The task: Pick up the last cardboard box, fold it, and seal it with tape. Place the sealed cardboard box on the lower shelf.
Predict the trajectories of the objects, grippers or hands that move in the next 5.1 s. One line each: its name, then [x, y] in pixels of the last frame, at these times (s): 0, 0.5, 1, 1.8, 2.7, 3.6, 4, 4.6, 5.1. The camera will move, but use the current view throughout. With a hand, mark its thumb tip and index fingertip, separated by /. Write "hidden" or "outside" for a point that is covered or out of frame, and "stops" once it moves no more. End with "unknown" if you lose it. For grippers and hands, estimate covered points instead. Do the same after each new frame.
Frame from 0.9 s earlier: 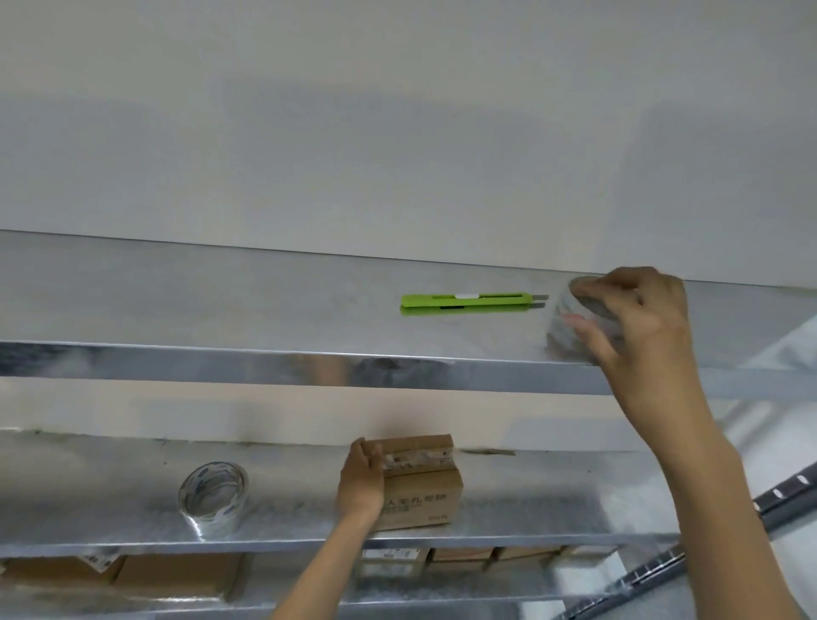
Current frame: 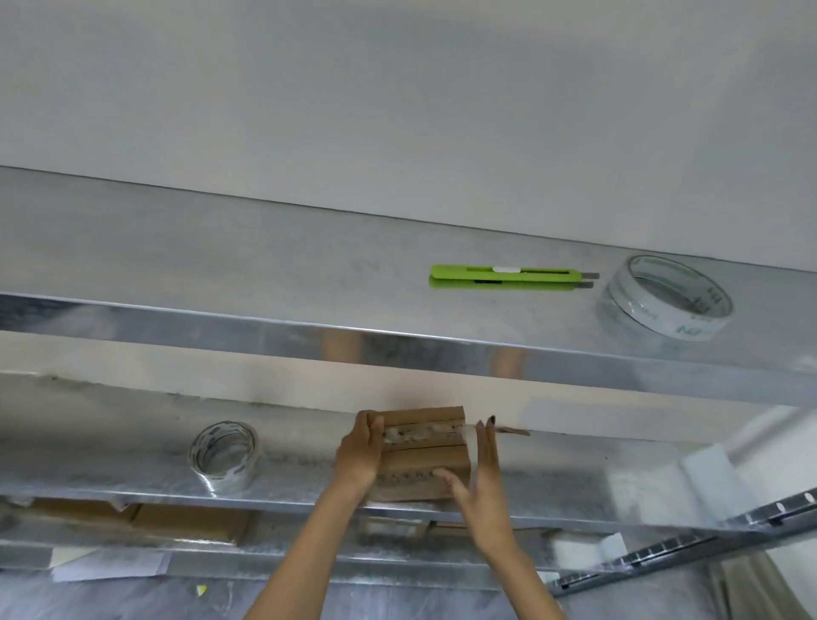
small brown cardboard box with shipping label: [420, 454] [440, 457] [417, 465] [391, 468] [393, 463] [415, 468] [421, 462] [424, 464] [447, 506]
left hand: [383, 414]/[385, 424] [421, 423]/[414, 410] [385, 426]/[399, 424] [363, 422]/[371, 420] [373, 405]/[382, 411] [378, 435]/[375, 425] [380, 416]/[395, 438] [399, 445]/[394, 446] [408, 486]/[408, 468]
right hand: [429, 464]/[464, 413] [411, 499]/[418, 446] [417, 482]/[455, 416] [402, 487]/[423, 436] [390, 474]/[385, 424] [408, 490]/[408, 453] [442, 455]/[464, 419] [461, 447]/[468, 442] [484, 511]/[493, 497]

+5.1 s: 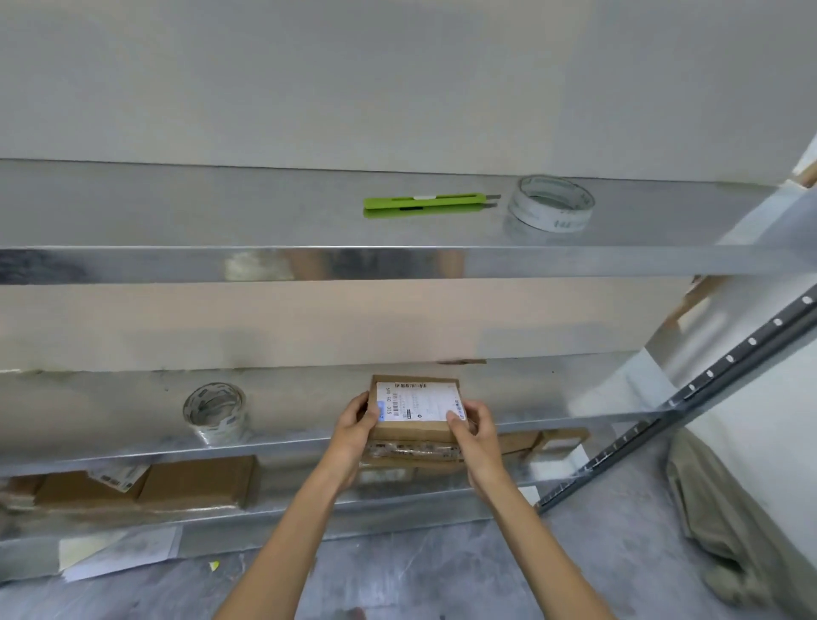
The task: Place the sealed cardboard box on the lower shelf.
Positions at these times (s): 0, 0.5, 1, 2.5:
small brown cardboard box with shipping label: [416, 418] [569, 561] [623, 532] [566, 424]
left hand: [381, 406]/[380, 395] [531, 561]/[513, 535] [591, 538]/[588, 522] [546, 431]/[551, 422]
right hand: [446, 415]/[454, 405] [603, 554]/[610, 538] [650, 545]/[657, 518] [581, 417]/[586, 412]

